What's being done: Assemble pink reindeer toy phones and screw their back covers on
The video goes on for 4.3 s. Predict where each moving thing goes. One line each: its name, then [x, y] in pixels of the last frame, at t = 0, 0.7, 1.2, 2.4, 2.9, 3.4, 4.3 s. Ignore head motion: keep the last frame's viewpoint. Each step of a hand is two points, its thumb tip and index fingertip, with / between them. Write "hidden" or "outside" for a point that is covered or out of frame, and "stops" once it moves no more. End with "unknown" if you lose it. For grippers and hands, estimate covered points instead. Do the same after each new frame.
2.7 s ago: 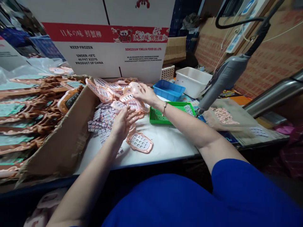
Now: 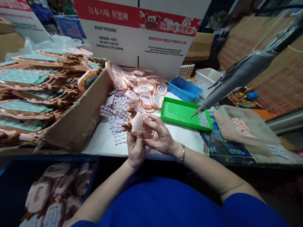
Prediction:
pink reindeer phone back cover with antlers: [139, 125] [157, 136] [172, 147] [127, 134] [136, 122] [146, 123] [162, 145]
pink perforated phone front shell: [157, 139] [157, 139] [157, 139] [153, 105] [144, 88] [133, 96] [133, 96]
left hand: [140, 130]/[138, 118] [150, 134]/[152, 128] [167, 144]/[168, 144] [124, 126]/[122, 125] [132, 115]/[130, 112] [143, 124]/[140, 114] [172, 144]/[169, 133]
right hand: [141, 143]/[141, 120] [158, 132]/[161, 132] [176, 142]/[172, 138] [161, 118]/[160, 120] [152, 86]/[150, 90] [157, 137]/[153, 126] [168, 141]/[167, 140]

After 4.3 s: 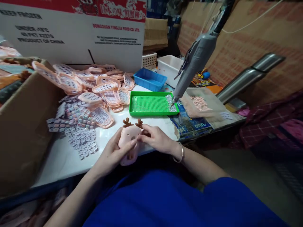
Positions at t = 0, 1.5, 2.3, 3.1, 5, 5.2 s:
pink reindeer phone back cover with antlers: [130, 143] [145, 133] [144, 134] [150, 131] stops
grey electric screwdriver: [194, 64] [178, 73] [174, 78] [186, 71] [172, 76] [164, 79]
left hand: [137, 139]/[135, 128] [151, 123]/[145, 123] [148, 124]/[144, 122] [154, 124]/[150, 122] [152, 124]/[148, 121] [152, 124]/[148, 120]
right hand: [135, 137]/[137, 135] [161, 84]/[162, 82] [139, 100]/[142, 95] [163, 83]/[166, 79] [142, 98]/[138, 91] [135, 100]/[140, 104]

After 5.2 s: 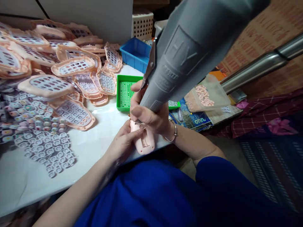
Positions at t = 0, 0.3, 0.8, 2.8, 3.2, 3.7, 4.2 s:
pink reindeer phone back cover with antlers: [143, 136] [143, 137] [142, 134] [140, 136] [139, 172] [119, 124] [118, 124]
grey electric screwdriver: [180, 63] [173, 64] [204, 45] hidden [264, 43] [200, 54] [196, 57]
left hand: [149, 128]/[142, 119] [151, 128]/[145, 119] [150, 123]/[144, 120] [145, 128]/[142, 120] [145, 170]/[148, 156] [119, 123]/[119, 113] [118, 122]/[118, 113]
right hand: [122, 106]/[131, 105] [123, 111]/[133, 111] [166, 66]/[167, 61] unknown

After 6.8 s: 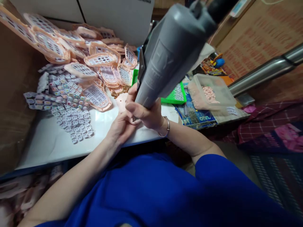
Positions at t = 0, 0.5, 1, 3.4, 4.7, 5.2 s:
grey electric screwdriver: hidden [179, 52] hidden [206, 71] stops
pink phone front shell with keypad: [97, 96] [97, 96] [97, 96] [97, 97] [116, 115] [115, 116]
left hand: [135, 108]/[130, 92] [130, 104]/[134, 96] [133, 104]/[133, 96] unknown

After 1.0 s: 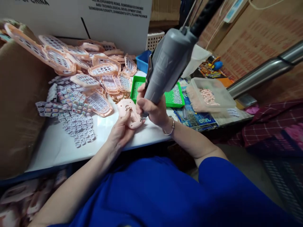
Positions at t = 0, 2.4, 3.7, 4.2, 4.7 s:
pink phone front shell with keypad: [98, 103] [99, 103] [116, 119] [116, 121] [115, 123]

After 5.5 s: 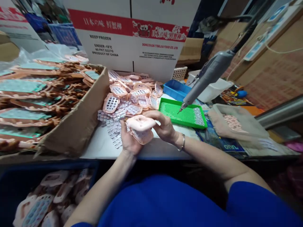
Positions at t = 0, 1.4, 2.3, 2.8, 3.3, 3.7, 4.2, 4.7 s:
pink reindeer phone back cover with antlers: [141, 122] [145, 131] [146, 133] [151, 133] [151, 131] [154, 129] [157, 135] [153, 131]
left hand: [121, 120]/[137, 115] [128, 126]/[144, 117] [148, 137]/[144, 123] [147, 138]/[147, 129] [149, 131]/[143, 124] [157, 134]/[150, 125] [151, 116]/[153, 120] [159, 123]/[152, 123]
right hand: [148, 120]/[143, 117] [142, 142]/[142, 121] [145, 150]/[148, 129] [148, 137]/[149, 128] [153, 135]/[154, 129] [156, 134]/[156, 127] [158, 143]/[155, 127] [157, 148]/[154, 134]

